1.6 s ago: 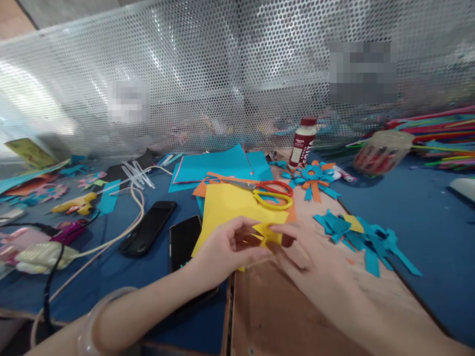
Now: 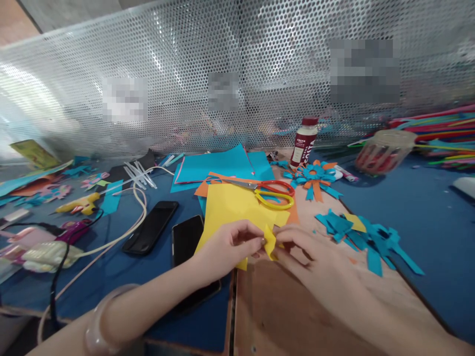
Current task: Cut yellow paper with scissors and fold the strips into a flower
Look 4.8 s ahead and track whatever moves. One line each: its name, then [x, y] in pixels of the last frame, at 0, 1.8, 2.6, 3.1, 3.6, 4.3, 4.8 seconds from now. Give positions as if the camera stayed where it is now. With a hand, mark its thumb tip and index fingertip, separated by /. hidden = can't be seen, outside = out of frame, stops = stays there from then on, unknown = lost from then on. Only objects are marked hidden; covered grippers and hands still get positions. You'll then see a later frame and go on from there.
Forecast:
left hand: [268, 240]/[265, 240] [261, 226]/[262, 231] [265, 242]/[265, 234] [265, 242]/[263, 235] [263, 246]/[262, 246] [264, 254]/[265, 254] [264, 254]/[265, 254]

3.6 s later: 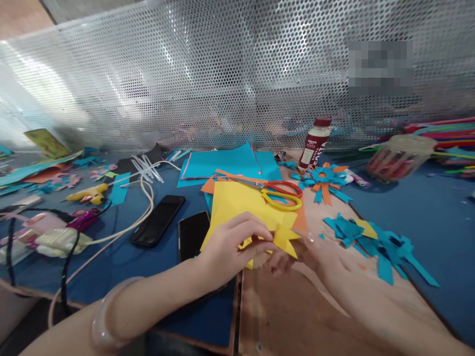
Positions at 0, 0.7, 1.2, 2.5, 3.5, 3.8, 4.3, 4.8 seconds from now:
small yellow paper star: [284, 239] [284, 247] [284, 245] [285, 240] [287, 250] [288, 251] [290, 254] [290, 256]
left hand: [274, 246]/[272, 245] [274, 254]/[274, 254] [274, 254]/[274, 254] [272, 249]/[277, 239] [275, 257]/[287, 248] [274, 257]/[288, 248] [275, 263]/[291, 254] [277, 261]/[290, 250]
right hand: [296, 236]/[275, 237] [285, 248]/[289, 244] [285, 249]/[286, 245] [289, 251]/[280, 250] [291, 248]/[293, 244] [291, 247]/[292, 253] [287, 250]/[292, 256] [290, 260]/[288, 245]

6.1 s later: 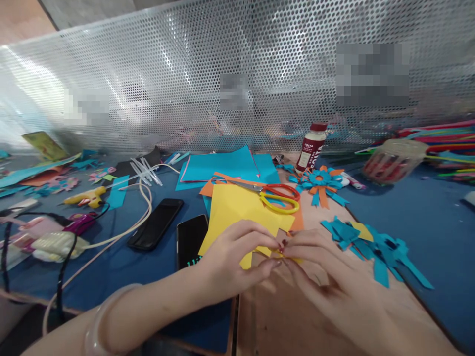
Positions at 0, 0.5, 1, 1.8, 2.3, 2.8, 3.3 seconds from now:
small yellow paper star: [279, 255] [277, 251] [279, 254] [271, 247] [273, 252] [271, 245] [270, 275]
left hand: [275, 260]/[280, 251] [273, 260]/[275, 252] [274, 255]/[274, 256] [271, 245]/[268, 247] [270, 250]/[271, 245] [266, 248]/[266, 253] [267, 270]/[266, 275]
right hand: [291, 260]/[283, 259] [289, 253]/[283, 250] [283, 248]/[280, 253] [276, 245]/[271, 247] [277, 256]/[278, 261] [278, 249]/[276, 250] [279, 268]/[279, 275]

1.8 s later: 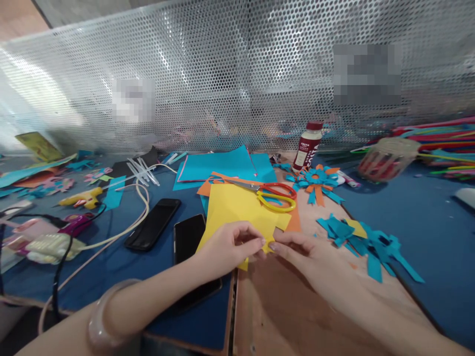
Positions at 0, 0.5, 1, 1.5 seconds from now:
small yellow paper star: [267, 245] [269, 249] [267, 243] [267, 272]
left hand: [267, 243]/[264, 245] [266, 248]/[267, 243] [262, 246]/[263, 251] [263, 268]/[262, 273]
right hand: [272, 243]/[267, 245] [273, 253]/[274, 258] [274, 247]/[272, 248] [275, 265]/[275, 273]

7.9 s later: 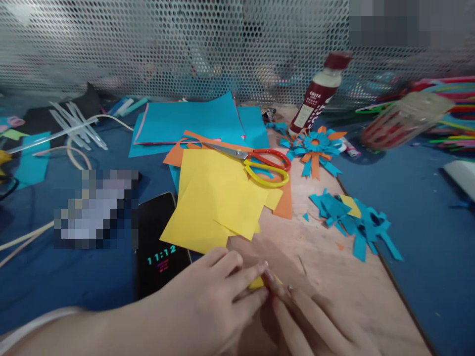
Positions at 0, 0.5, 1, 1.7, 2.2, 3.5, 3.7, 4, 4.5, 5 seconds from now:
small yellow paper star: [261, 281] [260, 280] [265, 292] [271, 304] [276, 286] [276, 283] [277, 283] [277, 281] stops
left hand: [249, 319]/[268, 289] [250, 318]/[265, 299] [247, 327]/[256, 296] outside/[270, 349] [254, 345]/[284, 321] [252, 330]/[269, 326] [251, 324]/[269, 319] [258, 327]/[273, 314] [261, 330]/[283, 308] [257, 325]/[279, 307]

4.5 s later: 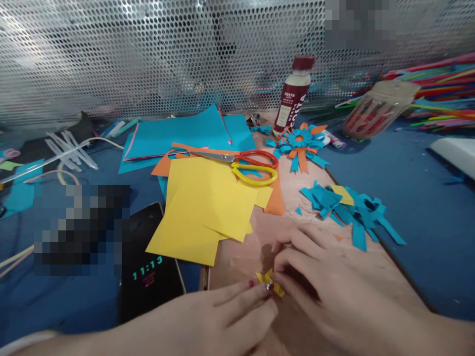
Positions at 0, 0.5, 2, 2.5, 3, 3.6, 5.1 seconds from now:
small yellow paper star: [269, 283] [269, 282] [269, 286] [266, 282] [271, 288] [263, 300] [238, 258]
left hand: [256, 343]/[280, 313] [252, 338]/[276, 313] [249, 349]/[279, 323] [255, 344]/[278, 314] outside/[257, 338] [259, 318]/[256, 277] [250, 275]/[239, 235]

